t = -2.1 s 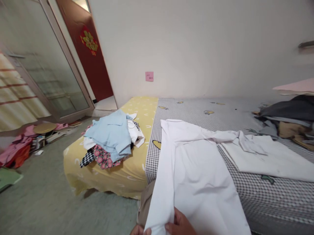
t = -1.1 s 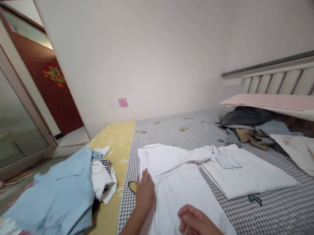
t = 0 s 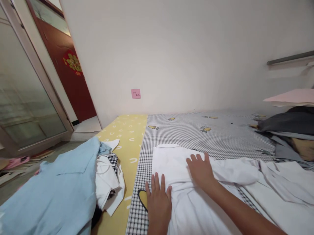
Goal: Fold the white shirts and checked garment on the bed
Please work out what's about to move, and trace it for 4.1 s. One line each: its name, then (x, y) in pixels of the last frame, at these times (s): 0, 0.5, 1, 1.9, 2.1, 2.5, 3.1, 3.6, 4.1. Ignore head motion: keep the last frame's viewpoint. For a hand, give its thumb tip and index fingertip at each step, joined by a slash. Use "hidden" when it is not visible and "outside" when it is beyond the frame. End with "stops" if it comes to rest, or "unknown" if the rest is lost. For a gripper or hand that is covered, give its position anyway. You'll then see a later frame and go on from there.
white long-sleeved shirt: (199, 206) (202, 202) (203, 207) (203, 205) (206, 202) (210, 213) (206, 220) (203, 216) (202, 213)
right hand: (192, 167)/(185, 166) (150, 161)/(154, 154) (200, 182)/(190, 172) (267, 175)/(253, 168) (253, 173)/(251, 176) (273, 149)/(258, 153) (193, 151)/(188, 153) (190, 174)/(186, 171) (190, 166)/(193, 172)

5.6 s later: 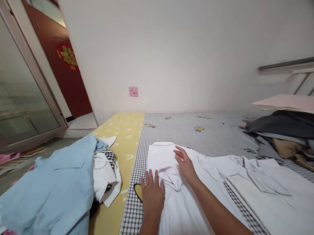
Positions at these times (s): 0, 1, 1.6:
left hand: (160, 180)/(157, 171) (153, 184)/(155, 174) (150, 183)/(154, 172)
right hand: (176, 156)/(174, 148) (160, 178)/(158, 168) (182, 216)/(177, 197)

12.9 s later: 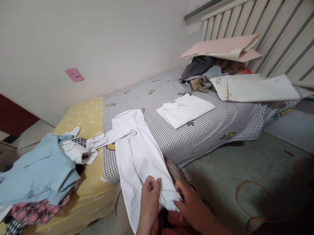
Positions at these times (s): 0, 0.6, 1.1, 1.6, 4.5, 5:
left hand: (161, 176)/(154, 189) (163, 186)/(157, 197) (140, 203)/(141, 207) (131, 184)/(126, 182) (151, 164)/(149, 175) unknown
right hand: (178, 200)/(177, 196) (187, 180)/(182, 170) (163, 175)/(164, 170) (161, 174)/(162, 170) unknown

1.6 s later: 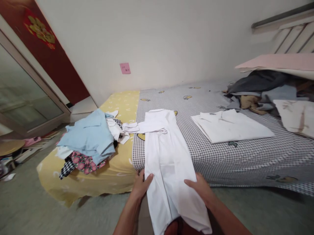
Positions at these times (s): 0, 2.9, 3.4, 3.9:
white long-sleeved shirt: (169, 159) (169, 159) (168, 154) (163, 146)
left hand: (153, 174)/(147, 171) (177, 165)/(171, 174) unknown

